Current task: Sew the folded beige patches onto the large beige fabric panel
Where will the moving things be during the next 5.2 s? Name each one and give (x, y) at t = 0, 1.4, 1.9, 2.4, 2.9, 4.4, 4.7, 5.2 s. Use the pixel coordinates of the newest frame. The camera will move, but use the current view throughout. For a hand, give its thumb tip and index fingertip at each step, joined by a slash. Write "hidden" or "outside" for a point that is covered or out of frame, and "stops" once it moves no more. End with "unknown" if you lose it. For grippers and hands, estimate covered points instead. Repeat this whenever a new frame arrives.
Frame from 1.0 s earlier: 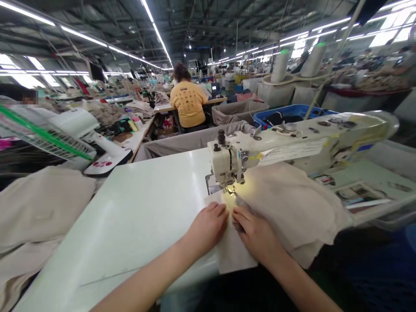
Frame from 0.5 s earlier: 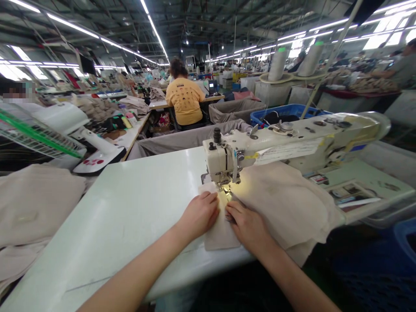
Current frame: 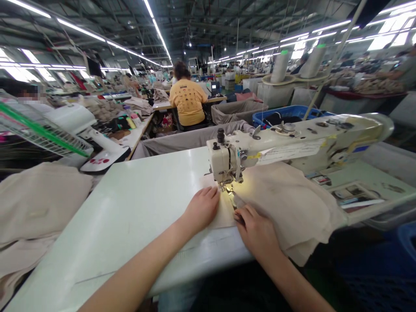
folded beige fabric patch: (220, 203) (198, 146) stops
folded beige fabric patch: hidden hidden (282, 214) (247, 237) (215, 239) (201, 223) stops
small metal thread snips: (238, 217) (263, 238) (264, 261) (266, 293) (249, 269) hidden hidden hidden
left hand: (217, 203)/(221, 197) (203, 195)/(209, 185) (217, 210)/(221, 206) (237, 254)/(252, 247) (166, 259)/(196, 242) (169, 231)/(159, 212) (173, 234)/(181, 226) (172, 232)/(181, 227)
right hand: (239, 217)/(235, 217) (263, 233)/(249, 225) (307, 235)/(287, 225) (254, 273)/(243, 267) (260, 263)/(232, 244) (226, 221)/(228, 221) (227, 224)/(230, 223) (226, 223)/(230, 224)

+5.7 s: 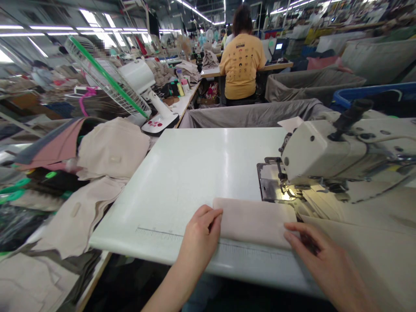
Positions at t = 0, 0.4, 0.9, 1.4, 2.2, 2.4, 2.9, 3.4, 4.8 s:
folded beige fabric patch: (254, 221) (253, 221) (250, 219) (250, 217) (251, 212) (258, 209) (266, 186) (267, 182) (268, 177)
left hand: (219, 215)/(227, 213) (219, 214)/(227, 214) (223, 212)/(225, 212) (224, 212)/(224, 212) (220, 205)/(224, 206) (237, 198)/(232, 188) (273, 179)/(273, 167) (273, 177)/(272, 168) (282, 215)/(285, 211)
right hand: (287, 232)/(285, 229) (287, 232)/(284, 228) (290, 226)/(284, 226) (290, 224)/(284, 224) (293, 225)/(286, 222) (286, 224)/(283, 219) (282, 227)/(280, 218) (280, 221)/(280, 211) (286, 223)/(280, 207)

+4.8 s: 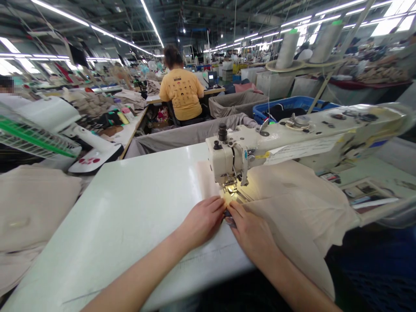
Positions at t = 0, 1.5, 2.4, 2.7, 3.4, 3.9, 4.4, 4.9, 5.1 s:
folded beige fabric patch: (211, 186) (207, 179) (197, 219) (196, 219) (194, 206) (193, 194) (193, 194) (189, 202) (186, 219)
left hand: (225, 216)/(228, 211) (219, 201)/(226, 194) (227, 227)/(232, 216) (228, 229)/(233, 216) (223, 210)/(227, 206) (220, 197)/(226, 192) (219, 198)/(225, 192) (216, 206)/(220, 194) (209, 219)/(214, 208)
right hand: (232, 221)/(227, 209) (230, 218)/(226, 205) (238, 223)/(230, 215) (240, 224)/(232, 217) (234, 213)/(227, 207) (234, 214)/(227, 205) (231, 218)/(226, 208) (235, 219)/(228, 208) (237, 219)/(230, 209)

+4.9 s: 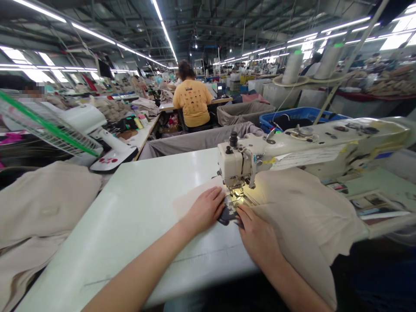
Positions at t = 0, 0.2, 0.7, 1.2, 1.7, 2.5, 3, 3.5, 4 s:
folded beige fabric patch: (198, 201) (196, 217) (216, 215) (208, 216) (206, 209) (206, 208) (206, 205) (203, 191) (203, 190)
small metal thread snips: hidden hidden (253, 229) (247, 235) (242, 228) hidden hidden hidden hidden
left hand: (224, 207)/(227, 196) (217, 218)/(222, 208) (194, 209)/(189, 210) (220, 218)/(226, 211) (237, 212)/(237, 202) (236, 211)/(237, 200) (235, 224)/(237, 220) (231, 202)/(233, 203) (229, 202)/(234, 197)
right hand: (242, 220)/(235, 210) (243, 221)/(237, 211) (256, 228)/(242, 215) (257, 235)/(240, 230) (252, 226)/(236, 219) (248, 222)/(237, 219) (248, 221)/(237, 216) (243, 214)/(235, 207) (245, 216)/(235, 207)

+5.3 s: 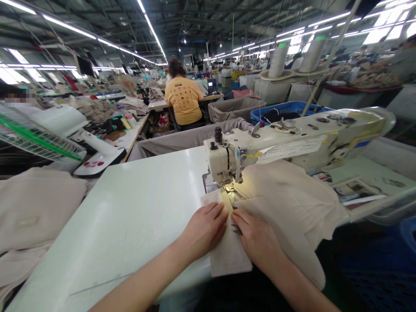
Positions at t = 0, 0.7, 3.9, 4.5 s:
folded beige fabric patch: (226, 236) (219, 210) (211, 219) (207, 210)
left hand: (223, 224)/(229, 215) (219, 198)/(222, 196) (222, 306)/(239, 288) (210, 245)/(217, 233)
right hand: (242, 225)/(230, 219) (232, 207)/(227, 204) (245, 215)/(237, 212) (246, 214)/(238, 210)

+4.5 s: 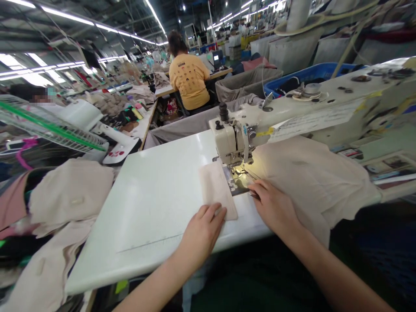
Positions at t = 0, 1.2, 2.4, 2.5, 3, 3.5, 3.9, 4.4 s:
folded beige fabric patch: (217, 191) (201, 140) stops
folded beige fabric patch: hidden (233, 212) (224, 213) (223, 215) (214, 201) (216, 204) (216, 207) (217, 209)
small metal thread snips: hidden (264, 213) (253, 213) (254, 211) (254, 201) hidden hidden hidden
left hand: (221, 221)/(228, 211) (209, 181)/(209, 187) (211, 259)/(226, 223) (210, 254)/(226, 225) (193, 210)/(197, 212) (192, 207)/(195, 212) (189, 210)/(191, 213) (186, 214)/(193, 211)
right hand: (256, 194)/(248, 190) (254, 210)/(249, 209) (250, 213)/(241, 207) (246, 244)/(237, 215) (245, 203)/(248, 203) (243, 203)/(244, 206) (239, 205)/(239, 202) (240, 206)/(242, 204)

